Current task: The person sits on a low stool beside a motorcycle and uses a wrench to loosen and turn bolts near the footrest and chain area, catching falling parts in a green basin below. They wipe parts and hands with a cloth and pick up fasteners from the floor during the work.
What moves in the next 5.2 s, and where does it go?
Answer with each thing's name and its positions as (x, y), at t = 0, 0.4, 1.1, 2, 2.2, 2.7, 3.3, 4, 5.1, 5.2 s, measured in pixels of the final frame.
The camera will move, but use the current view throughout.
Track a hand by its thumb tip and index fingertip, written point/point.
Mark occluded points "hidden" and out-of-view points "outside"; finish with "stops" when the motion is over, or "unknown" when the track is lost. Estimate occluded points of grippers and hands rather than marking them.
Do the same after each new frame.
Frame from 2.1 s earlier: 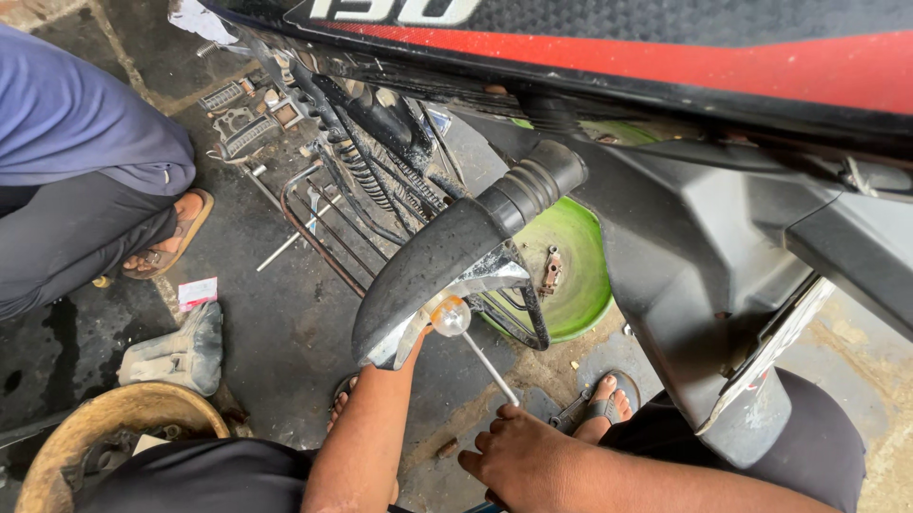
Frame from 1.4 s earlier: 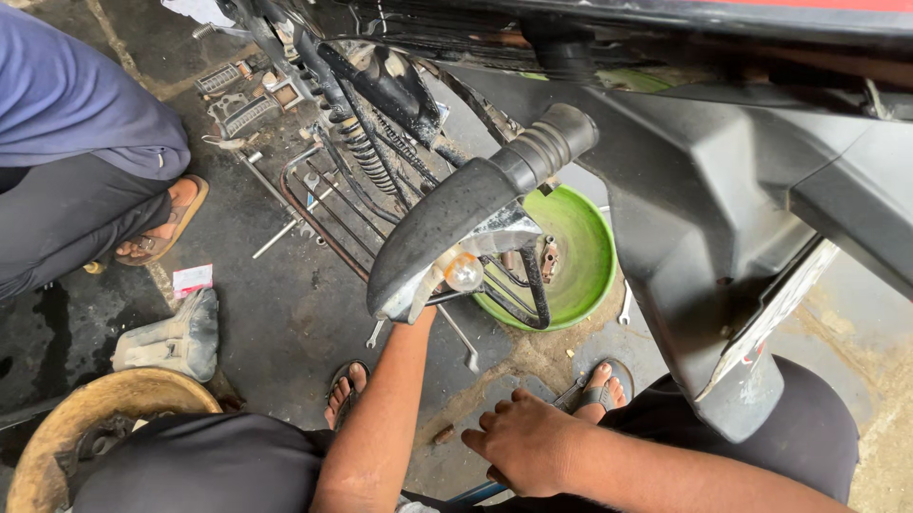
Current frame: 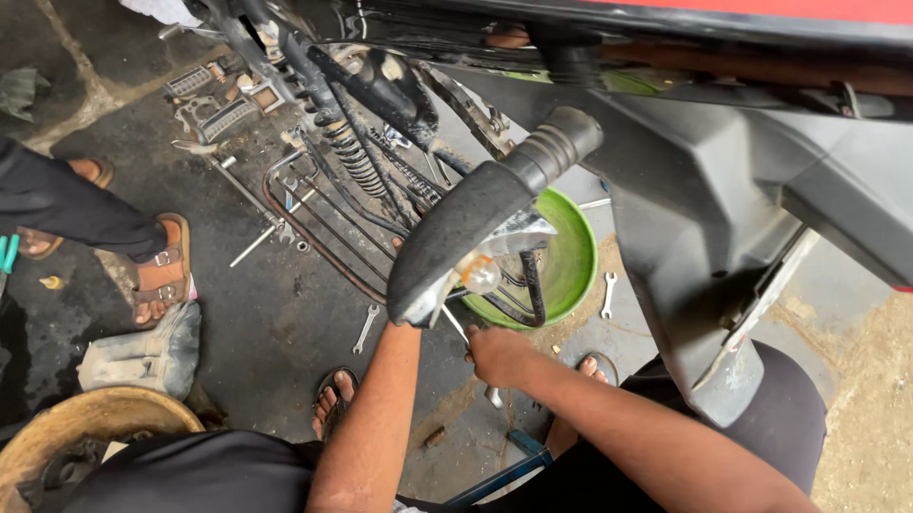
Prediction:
long steel ring wrench: (461, 333) (454, 328) (453, 327) (441, 310) (453, 327) (451, 325) (466, 327) stops
left hand: (421, 235)/(429, 227) (419, 236)/(427, 228) (413, 239)/(419, 229) (416, 239)/(422, 228) (418, 238)/(424, 227) (417, 230)/(422, 218) (403, 225)/(411, 213) (413, 234)/(413, 227) (412, 242)/(413, 241) (413, 242)/(414, 241)
right hand: (469, 360)/(474, 343) (464, 355)/(472, 338) (466, 359)/(473, 341) (435, 355)/(445, 302) (441, 350)/(450, 296) (462, 363)/(460, 305) (479, 365)/(479, 314) (496, 385)/(485, 346) (491, 429)/(472, 332) (491, 426)/(475, 331)

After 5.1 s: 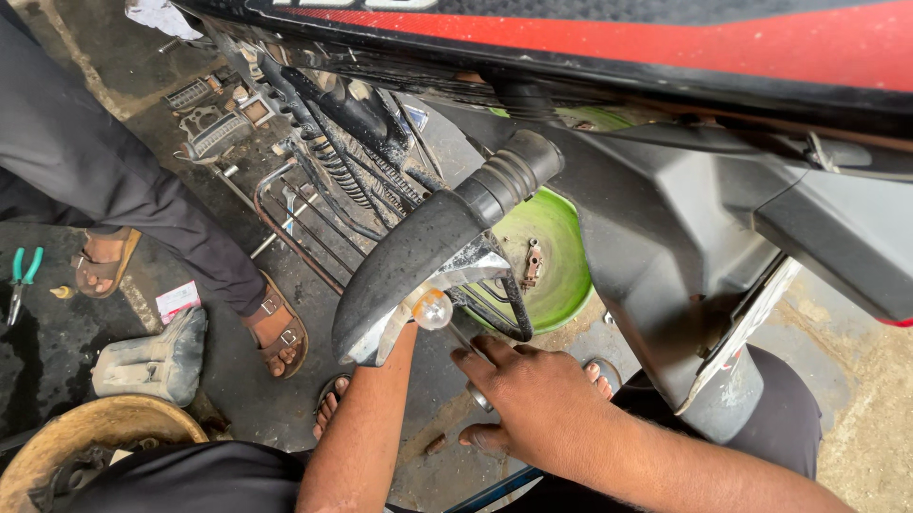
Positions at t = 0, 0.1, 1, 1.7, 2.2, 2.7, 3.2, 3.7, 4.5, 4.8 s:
long steel ring wrench: (461, 339) (461, 338) (466, 352) (449, 329) (434, 326) (444, 336) (459, 343) (464, 345) (457, 353) (454, 344)
left hand: (406, 252)/(407, 250) (407, 252)/(408, 251) (412, 247)/(406, 250) (403, 247)/(403, 255) (405, 247)/(405, 254) (383, 254)/(404, 272) (404, 230)/(430, 257) (392, 231)/(420, 262) stops
right hand: (472, 452)/(455, 350) (473, 448)/(458, 349) (479, 414)/(463, 368) (460, 356)/(465, 343) (423, 329)/(433, 323) (452, 360)/(457, 362) (457, 390)/(457, 325) (475, 401)/(452, 372) (447, 416)/(441, 401) (441, 414)/(438, 401)

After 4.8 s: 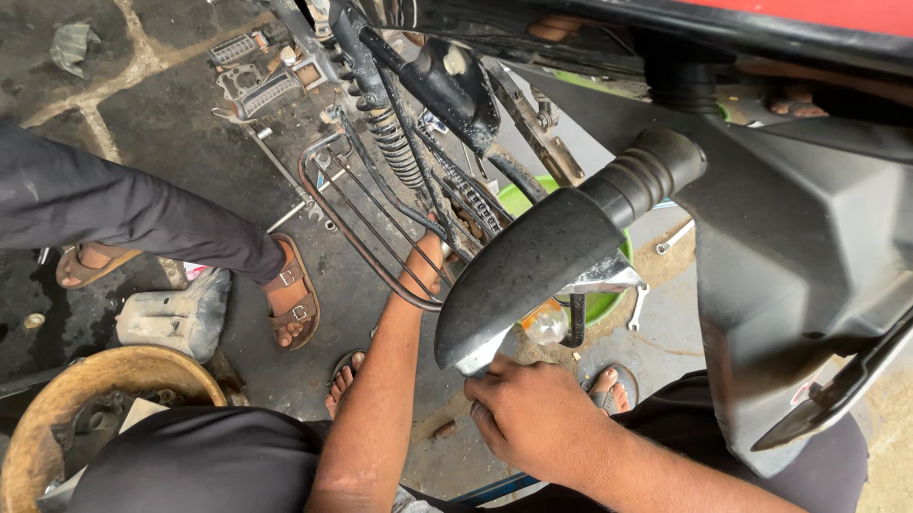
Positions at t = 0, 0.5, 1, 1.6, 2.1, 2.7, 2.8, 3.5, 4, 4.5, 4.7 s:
long steel ring wrench: (488, 339) (484, 323) (492, 306) (492, 302) (487, 312) (483, 312) (484, 317) (473, 318) (474, 318) (493, 353) (498, 351)
left hand: (433, 213)/(455, 243) (453, 220)/(469, 219) (441, 207)/(454, 220) (438, 224)/(444, 235) (431, 230)/(449, 254) (448, 233)/(449, 247) (456, 242)/(454, 240) (439, 244)/(435, 233) stops
right hand: (479, 415)/(476, 400) (484, 407)/(473, 388) (505, 354)/(504, 336) (489, 368)/(516, 305) (485, 380)/(509, 315) (477, 389)/(488, 327) (477, 390)/(488, 330) (480, 391)/(487, 333) (473, 403)/(485, 333) (501, 399)/(503, 361) (495, 408)/(488, 370)

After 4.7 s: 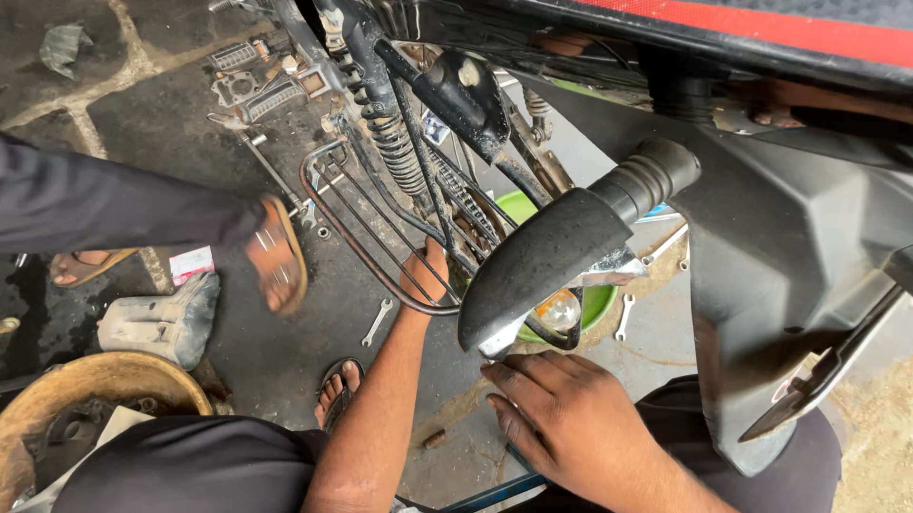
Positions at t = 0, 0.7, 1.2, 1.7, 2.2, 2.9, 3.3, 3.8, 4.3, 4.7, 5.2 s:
long steel ring wrench: (496, 359) (493, 361) (492, 361) (489, 357) (491, 361) (480, 339) (486, 344) (484, 342) (481, 339) (477, 331) (492, 328)
left hand: (436, 250)/(433, 244) (437, 245)/(434, 243) (434, 248)/(431, 242) (435, 244)/(432, 244) (433, 241)/(435, 247) (439, 251)/(435, 245) (444, 248)/(441, 246) (444, 241)/(445, 257) (442, 229)/(466, 266) (435, 232)/(456, 266) (446, 237)/(451, 260)
right hand: (500, 413)/(494, 374) (501, 416)/(492, 378) (500, 414)/(494, 377) (501, 415)/(494, 378) (504, 404)/(498, 372) (493, 405)/(511, 355) (489, 375)/(480, 360) (436, 337)/(449, 332) (508, 385)/(501, 377) (474, 361)/(476, 363) (441, 332)/(457, 331)

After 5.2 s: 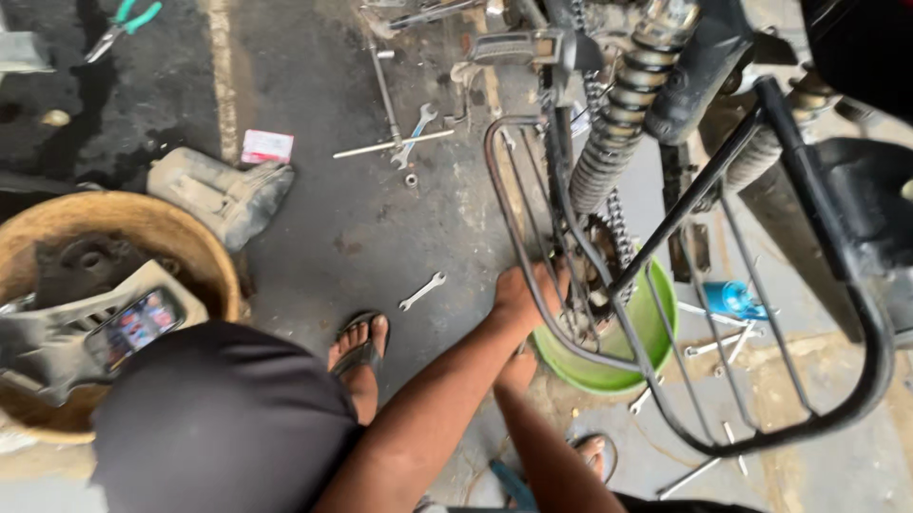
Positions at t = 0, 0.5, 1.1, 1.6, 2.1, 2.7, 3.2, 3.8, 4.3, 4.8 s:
long steel ring wrench: (563, 369) (588, 377) (563, 382) (569, 374) (571, 375) (570, 375) (568, 376) (570, 377) (558, 371) (529, 353)
left hand: (564, 262)/(549, 282) (563, 247)/(561, 271) (579, 246)/(562, 257) (564, 194)/(548, 155) (605, 147)/(582, 149) (600, 142)/(579, 139) (607, 140)/(579, 122) (608, 148)/(595, 147) (555, 210)/(532, 225) (565, 289)/(545, 282)
right hand: (491, 338)/(503, 343) (590, 427)/(583, 414) (556, 420)/(547, 406) (556, 403)/(544, 400) (557, 402)/(546, 397) (565, 401)/(571, 374) (564, 402)/(563, 377) (565, 403)/(562, 382) (560, 402)/(552, 378) (515, 371)/(513, 364)

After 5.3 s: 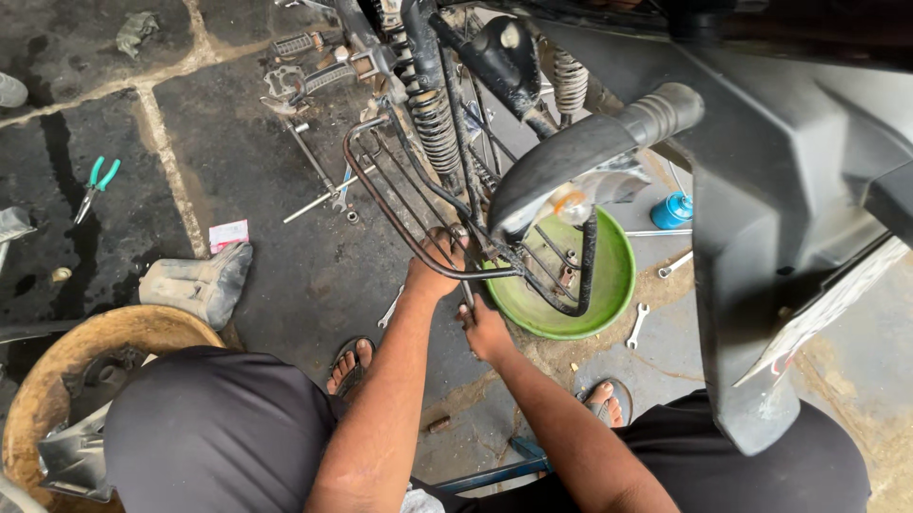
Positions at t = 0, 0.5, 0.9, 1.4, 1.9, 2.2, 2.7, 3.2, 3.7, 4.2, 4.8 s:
long steel ring wrench: (468, 292) (461, 293) (473, 293) (461, 294) (465, 292) (467, 290) (473, 294) (479, 310) (493, 307) (464, 298) (475, 316)
left hand: (466, 238)/(454, 235) (468, 243)/(444, 214) (473, 240)/(464, 214) (474, 241)/(465, 226) (474, 239)/(464, 222) (471, 235)/(461, 217) (471, 238)/(460, 217) (478, 233)/(461, 214) (457, 205)/(462, 221) (466, 220)/(451, 229) (454, 222)/(448, 219)
right hand: (462, 308)/(466, 311) (452, 298)/(456, 303) (468, 308)/(474, 315) (458, 299)/(455, 298) (463, 294)/(466, 304) (466, 290)/(469, 303) (463, 292)/(473, 308) (466, 330)/(473, 343) (485, 344)/(505, 354) (454, 309)/(456, 320) (469, 341)/(478, 340)

